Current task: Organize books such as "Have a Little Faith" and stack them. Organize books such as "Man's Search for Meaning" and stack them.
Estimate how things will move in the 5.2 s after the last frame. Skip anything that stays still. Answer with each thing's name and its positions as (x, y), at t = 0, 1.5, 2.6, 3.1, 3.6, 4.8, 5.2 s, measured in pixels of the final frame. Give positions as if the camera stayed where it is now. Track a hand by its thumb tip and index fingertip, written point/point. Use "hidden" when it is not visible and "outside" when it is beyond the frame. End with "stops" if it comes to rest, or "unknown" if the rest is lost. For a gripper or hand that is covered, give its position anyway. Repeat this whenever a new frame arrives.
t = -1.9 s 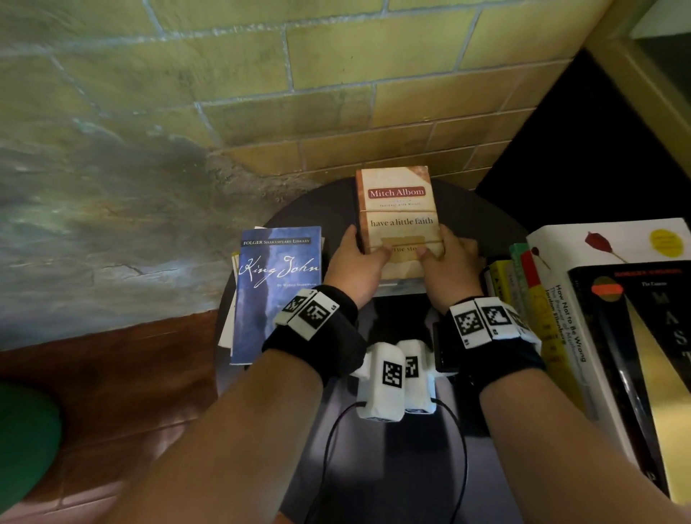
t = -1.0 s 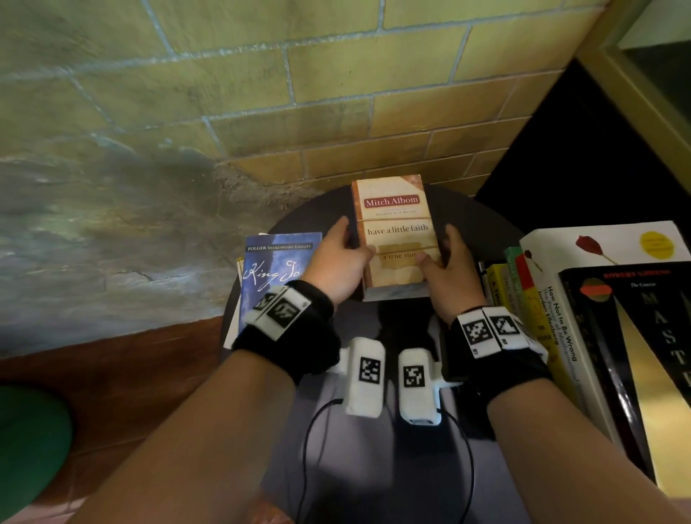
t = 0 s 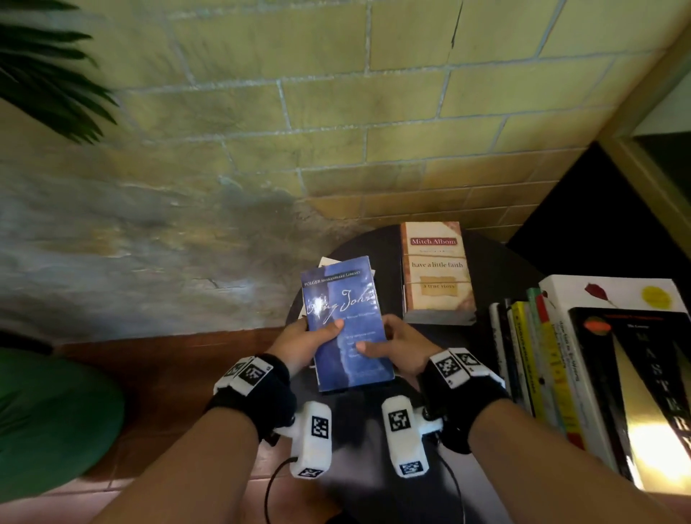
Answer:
blue King John book: (345, 322) (354, 276) (391, 279) (417, 236) (373, 240) (329, 249) hidden
black Man's Search for Meaning book: hidden hidden (368, 236) (378, 244) (329, 262) (328, 282) (414, 233)
left hand: (346, 322)/(342, 321) (353, 296)/(332, 272) (332, 231)/(331, 200) (331, 253)/(360, 238) (325, 282)/(306, 242) (315, 298)/(311, 275) (402, 236)/(404, 244)
right hand: (350, 349)/(356, 335) (366, 286)/(369, 261) (402, 244)/(397, 236) (417, 241)/(397, 244) (363, 262)/(356, 239) (353, 294)/(360, 268) (433, 239)/(430, 232)

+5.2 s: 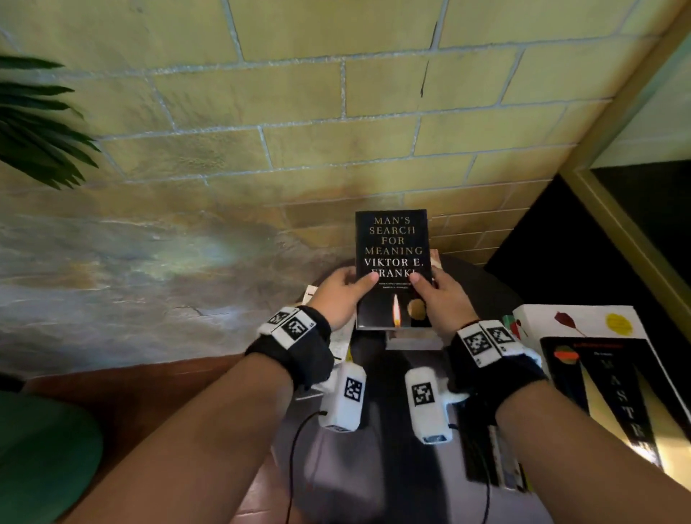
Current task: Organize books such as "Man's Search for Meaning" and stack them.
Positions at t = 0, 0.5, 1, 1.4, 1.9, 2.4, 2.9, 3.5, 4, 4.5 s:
black Man's Search for Meaning book: (393, 269) (434, 282) (431, 281) (428, 283) (428, 284) (429, 284) (427, 285) (412, 290) stops
white Think and Grow Rich book: (337, 335) (337, 335) (337, 335) (337, 335) (337, 335) (337, 335) (337, 335) (320, 342) (317, 320) (331, 305)
left hand: (382, 272)/(384, 278) (413, 297)/(411, 295) (413, 291)/(406, 289) (406, 295)/(404, 294) (407, 301)/(408, 301) (409, 300)/(408, 300) (386, 297)/(370, 294) (309, 364)/(292, 357) (302, 346)/(297, 333) (351, 338)/(320, 288)
right hand: (411, 272)/(409, 264) (446, 282)/(439, 279) (441, 280)/(435, 277) (439, 283)/(439, 279) (444, 282)/(437, 295) (446, 281)/(437, 295) (452, 278)/(471, 276) (349, 343)/(345, 341) (345, 339)/(353, 301) (346, 290)/(362, 268)

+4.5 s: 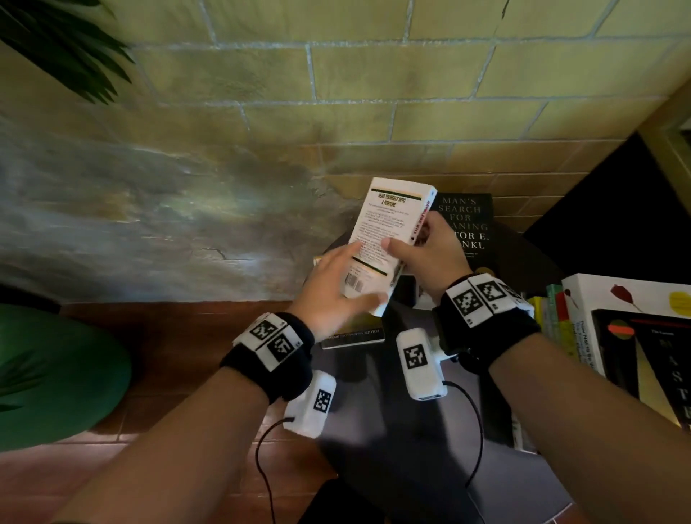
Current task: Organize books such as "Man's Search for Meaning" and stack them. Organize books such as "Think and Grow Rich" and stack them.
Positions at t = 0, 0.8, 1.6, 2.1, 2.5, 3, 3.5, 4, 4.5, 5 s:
white Think and Grow Rich book: (385, 244) (410, 233) (413, 247) (404, 239) (377, 267) (348, 302) (353, 305) (359, 307) (354, 305) (352, 306)
yellow The Tempest book: (356, 327) (350, 297) (337, 309) (329, 267) (336, 303) (357, 270) (350, 277) (359, 281) (353, 278) (349, 279)
left hand: (383, 290)/(354, 237) (352, 315)/(346, 277) (347, 348)/(349, 300) (283, 246)/(309, 256) (334, 255)/(347, 264) (332, 310)/(354, 274) (339, 316)/(347, 272) (343, 317)/(347, 273) (336, 306)/(354, 270) (331, 317)/(314, 275)
right hand: (383, 240)/(401, 219) (415, 258)/(427, 241) (421, 270)/(429, 249) (433, 260)/(430, 232) (409, 274)/(401, 248) (374, 304)/(369, 264) (379, 302)/(378, 264) (368, 312)/(369, 278) (369, 311)/(369, 277) (369, 311)/(370, 285)

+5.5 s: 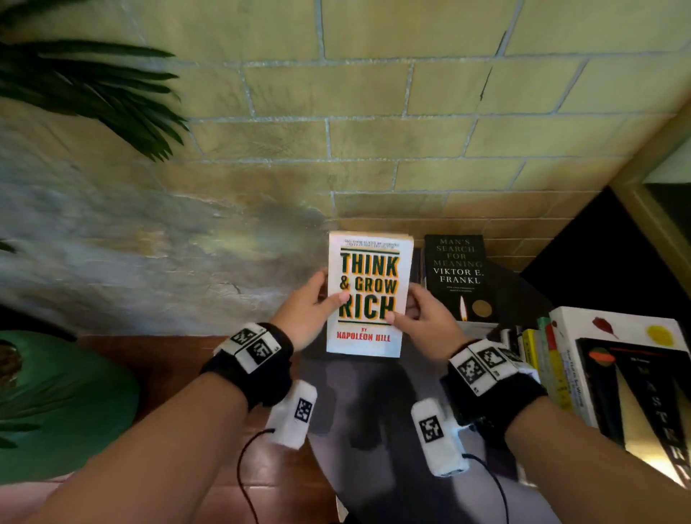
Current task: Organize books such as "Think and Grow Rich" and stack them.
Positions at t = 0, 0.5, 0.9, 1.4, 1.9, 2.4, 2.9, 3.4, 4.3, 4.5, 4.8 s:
white Think and Grow Rich book: (368, 294) (469, 250) (473, 262) (471, 265) (467, 263) (465, 264) (462, 266) (447, 283) (423, 328) stops
left hand: (350, 291)/(346, 273) (438, 265)/(444, 260) (448, 270)/(456, 267) (448, 270)/(454, 267) (445, 265)/(449, 264) (442, 268)/(446, 264) (422, 273)/(424, 298) (411, 291)/(414, 317) (376, 345)/(387, 348) (393, 328)/(418, 328) (411, 336)/(410, 325)
right hand: (388, 315)/(391, 291) (496, 254)/(484, 261) (497, 266)/(485, 273) (495, 268)/(484, 277) (492, 268)/(481, 275) (494, 262)/(477, 280) (512, 294)/(482, 310) (493, 310)/(463, 320) (473, 361)/(434, 370) (471, 354)/(435, 367) (466, 357)/(431, 360)

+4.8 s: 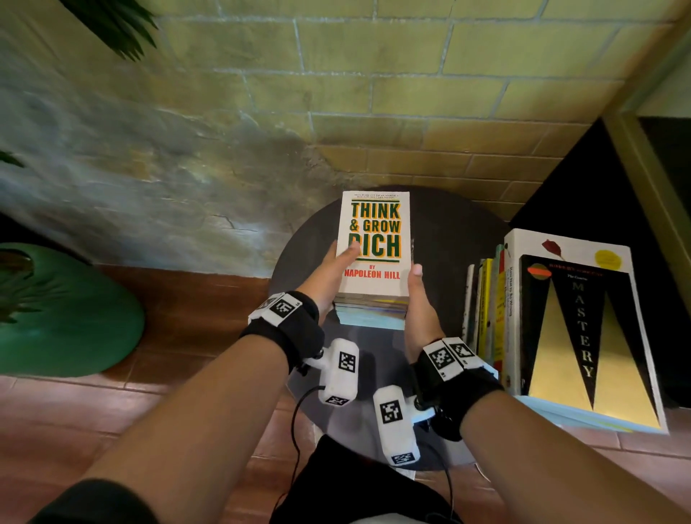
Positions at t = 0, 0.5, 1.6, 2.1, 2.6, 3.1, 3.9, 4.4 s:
stack of large books topped by Mastery: (573, 326) (573, 326) (573, 326) (573, 326) (551, 321) (538, 305) (481, 243) (485, 240)
left hand: (359, 245)/(365, 240) (360, 256)/(359, 240) (356, 253)/(336, 236) (374, 357)/(375, 360) (471, 332)/(467, 352) (473, 323)/(466, 340) unknown
right hand: (411, 269)/(380, 273) (405, 276)/(403, 261) (408, 275)/(411, 253) (473, 434)/(473, 441) (585, 417)/(562, 404) (571, 401)/(560, 399) (518, 322)/(508, 326) (516, 319)/(505, 324)

